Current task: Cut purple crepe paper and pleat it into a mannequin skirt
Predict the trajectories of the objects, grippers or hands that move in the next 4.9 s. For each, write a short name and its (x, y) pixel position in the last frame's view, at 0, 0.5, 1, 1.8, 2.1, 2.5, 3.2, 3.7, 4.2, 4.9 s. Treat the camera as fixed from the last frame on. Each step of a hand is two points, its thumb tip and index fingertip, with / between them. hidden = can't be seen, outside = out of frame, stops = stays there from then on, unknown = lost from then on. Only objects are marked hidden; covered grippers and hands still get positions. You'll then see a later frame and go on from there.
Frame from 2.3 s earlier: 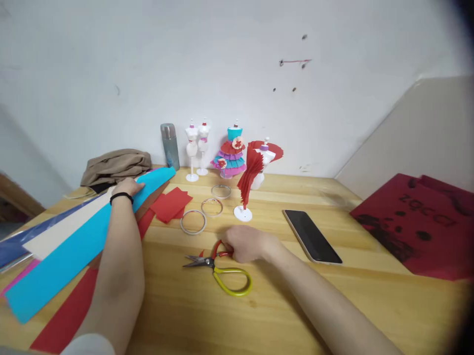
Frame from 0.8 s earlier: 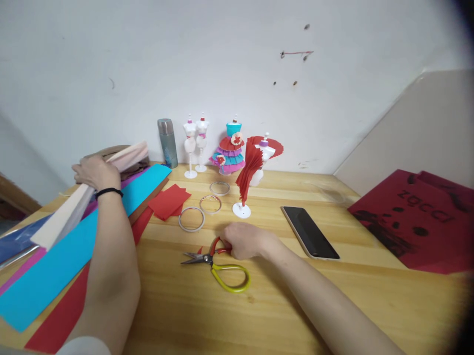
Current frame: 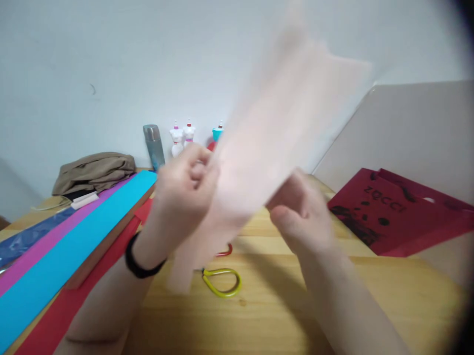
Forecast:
pale pink crepe paper: (259, 153) (276, 254) (246, 253) (266, 257) (280, 255) (278, 234) (175, 128) (206, 176) (206, 181) (215, 185)
left hand: (216, 171)/(212, 175) (282, 230)/(276, 224) (262, 222)/(266, 231) (273, 223)/(264, 231) (284, 225)/(275, 230) (280, 221)/(266, 227) (193, 141)/(187, 133) (183, 143)/(178, 133) (165, 137)/(179, 135) (177, 141)/(195, 138)
right hand: (271, 208)/(248, 164) (296, 178)/(302, 184) (287, 159)/(278, 180) (297, 169)/(311, 186) (308, 167)/(312, 179) (310, 174)/(297, 165) (242, 216)/(228, 201) (247, 205)/(245, 208) (248, 210)/(245, 213) (235, 211)/(248, 221)

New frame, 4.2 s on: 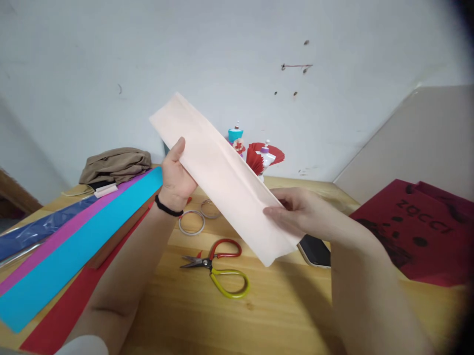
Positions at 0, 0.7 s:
pale pink crepe paper: (222, 179) (231, 184)
left hand: (185, 134)/(199, 133) (197, 138)/(214, 137)
right hand: (264, 212)/(260, 215) (250, 212)/(262, 223)

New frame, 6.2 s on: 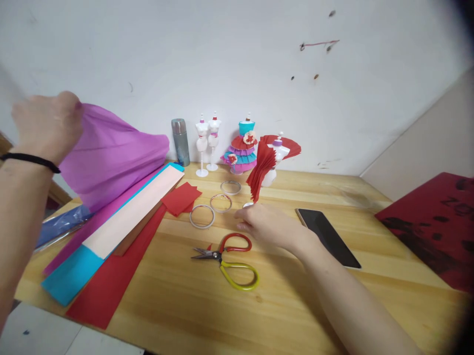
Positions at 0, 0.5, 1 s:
right hand: (244, 223)/(246, 230) (227, 228)/(214, 197) (218, 241)/(197, 222)

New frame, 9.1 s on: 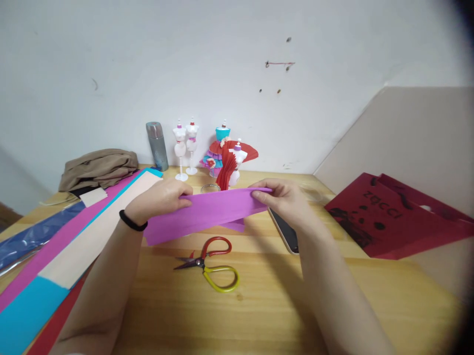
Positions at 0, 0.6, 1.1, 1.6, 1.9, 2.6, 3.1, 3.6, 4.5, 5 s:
purple crepe paper sheet: (207, 212) (206, 206) (199, 238) (205, 246) (205, 250) (205, 256) (223, 240) (236, 215) (244, 209) (220, 246)
left hand: (188, 202)/(182, 206) (172, 191)/(164, 198) (213, 227)/(217, 227) (231, 236)/(240, 238) (233, 242)/(240, 244) (240, 257)/(241, 254) (225, 225)/(222, 227) (234, 207)/(234, 204) (239, 220)/(232, 223) (184, 227)/(181, 229)
right hand: (251, 193)/(248, 193) (254, 188)/(258, 193) (263, 210)/(256, 216) (263, 214)/(257, 221) (260, 216)/(254, 223) (257, 219)/(251, 228) (283, 203)/(265, 204) (259, 184)/(259, 170) (294, 162)/(290, 156) (246, 228)/(232, 217)

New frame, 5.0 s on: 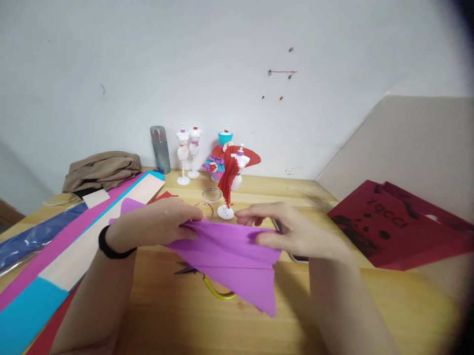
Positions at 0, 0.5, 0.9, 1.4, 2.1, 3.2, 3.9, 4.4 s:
purple crepe paper sheet: (222, 251) (215, 251) (218, 234) (217, 232) (217, 231) (215, 218) (212, 214) (214, 214)
left hand: (186, 231)/(183, 233) (186, 209)/(181, 214) (194, 216)/(200, 207) (195, 201)/(196, 209) (190, 198)/(189, 207) unknown
right hand: (249, 234)/(235, 222) (240, 214)/(235, 215) (245, 198)/(246, 201) (245, 196)/(260, 209) (248, 191)/(244, 196) (258, 195)/(259, 201) (277, 178)/(272, 182) (263, 185)/(264, 181)

